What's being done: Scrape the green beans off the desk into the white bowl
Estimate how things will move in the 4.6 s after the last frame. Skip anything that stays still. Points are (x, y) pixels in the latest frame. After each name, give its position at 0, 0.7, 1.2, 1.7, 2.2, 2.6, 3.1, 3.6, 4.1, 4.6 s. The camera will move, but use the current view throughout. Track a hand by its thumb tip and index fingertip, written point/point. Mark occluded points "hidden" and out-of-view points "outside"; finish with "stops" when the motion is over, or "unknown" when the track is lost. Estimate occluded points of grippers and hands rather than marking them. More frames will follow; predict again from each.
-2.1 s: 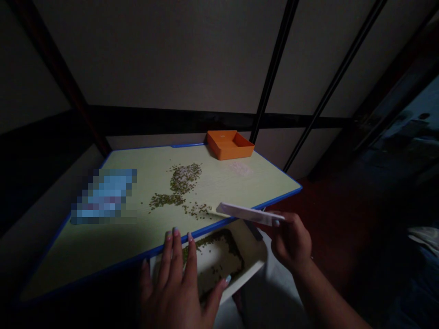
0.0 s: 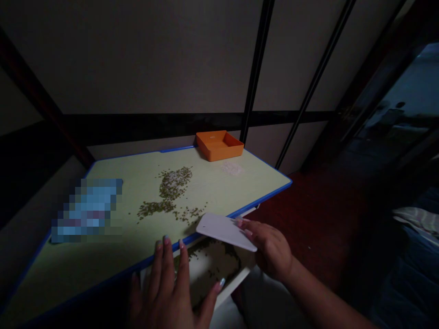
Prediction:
white plastic scraper: (225, 230) (225, 200) (230, 180) (224, 198) (206, 213) (228, 196) (230, 197) (229, 204) (227, 203) (225, 206)
right hand: (249, 243)/(240, 234) (244, 214)/(235, 210) (245, 192)/(235, 186) (244, 207)/(230, 199) (234, 220)/(215, 216) (250, 197)/(245, 195) (249, 192)/(246, 190) (248, 196)/(245, 196) (246, 196)/(242, 197) (244, 198)/(240, 198)

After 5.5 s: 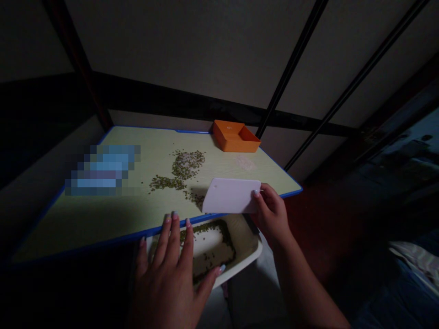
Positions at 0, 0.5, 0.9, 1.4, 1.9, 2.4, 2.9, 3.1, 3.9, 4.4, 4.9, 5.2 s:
white plastic scraper: (232, 196) (233, 197) (240, 192) (228, 224) (233, 218) (247, 211) (247, 208) (251, 206) (240, 201) (239, 205) (246, 193) (239, 195)
right hand: (253, 192)/(249, 191) (255, 193)/(250, 193) (262, 192)/(257, 192) (256, 229)/(244, 228) (257, 227)/(248, 223) (267, 218)/(258, 214) (266, 218)/(257, 212) (270, 218)/(262, 213) (264, 213)/(258, 215) (262, 213)/(257, 216) (266, 197)/(261, 198) (258, 190)/(253, 191)

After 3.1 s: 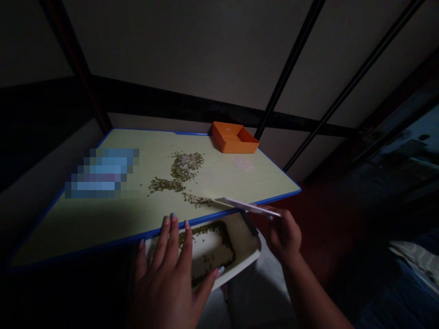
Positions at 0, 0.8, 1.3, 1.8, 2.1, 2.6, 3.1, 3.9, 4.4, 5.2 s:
white plastic scraper: (250, 207) (239, 203) (238, 206) (245, 194) (238, 196) (234, 197) (240, 200) (230, 228) stops
right hand: (269, 219)/(261, 214) (263, 214)/(257, 216) (261, 214)/(255, 217) (265, 198)/(260, 199) (257, 191)/(252, 192) (253, 191)/(248, 194) (260, 195)/(256, 196) (257, 238)/(246, 233) (260, 238)/(251, 229) (257, 241)/(251, 231)

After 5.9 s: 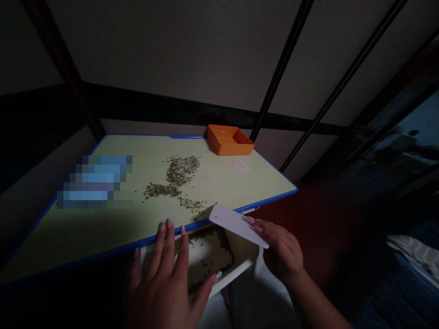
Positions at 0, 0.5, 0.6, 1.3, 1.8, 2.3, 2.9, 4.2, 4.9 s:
white plastic scraper: (237, 225) (233, 221) (235, 219) (238, 210) (234, 211) (231, 210) (226, 206) (221, 203) (222, 204)
right hand: (263, 238)/(253, 228) (255, 235)/(248, 225) (257, 232)/(250, 223) (260, 215)/(256, 217) (257, 216)/(252, 217) (254, 217)/(249, 216) (249, 213)/(245, 214) (244, 209)/(240, 210) (246, 207)/(242, 209)

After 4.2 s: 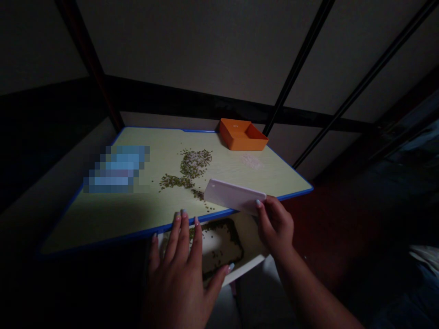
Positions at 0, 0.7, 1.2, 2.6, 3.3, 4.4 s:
white plastic scraper: (235, 196) (235, 197) (224, 189) (222, 194) (272, 190) (249, 216)
left hand: (220, 258)/(201, 225) (222, 260)/(197, 223) (224, 260)/(189, 222) (222, 258)/(189, 221) (221, 260)/(189, 222) (222, 259)/(191, 219)
right hand: (258, 203)/(253, 205) (259, 201)/(255, 203) (245, 184)/(244, 189) (241, 184)/(238, 189) (296, 200)/(295, 203) (271, 226)/(265, 220)

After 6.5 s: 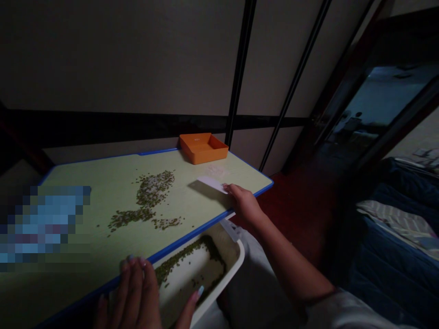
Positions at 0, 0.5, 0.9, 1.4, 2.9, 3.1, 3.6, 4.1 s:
white plastic scraper: (214, 185) (212, 189) (221, 194) (205, 197) (202, 201) (203, 201) (203, 203) (203, 206)
right hand: (229, 196)/(221, 192) (230, 198)/(221, 196) (239, 196)/(240, 201) (221, 188)/(221, 191) (216, 187)/(215, 190) (216, 187)/(216, 189) (216, 189)/(217, 191) (216, 193)/(219, 195)

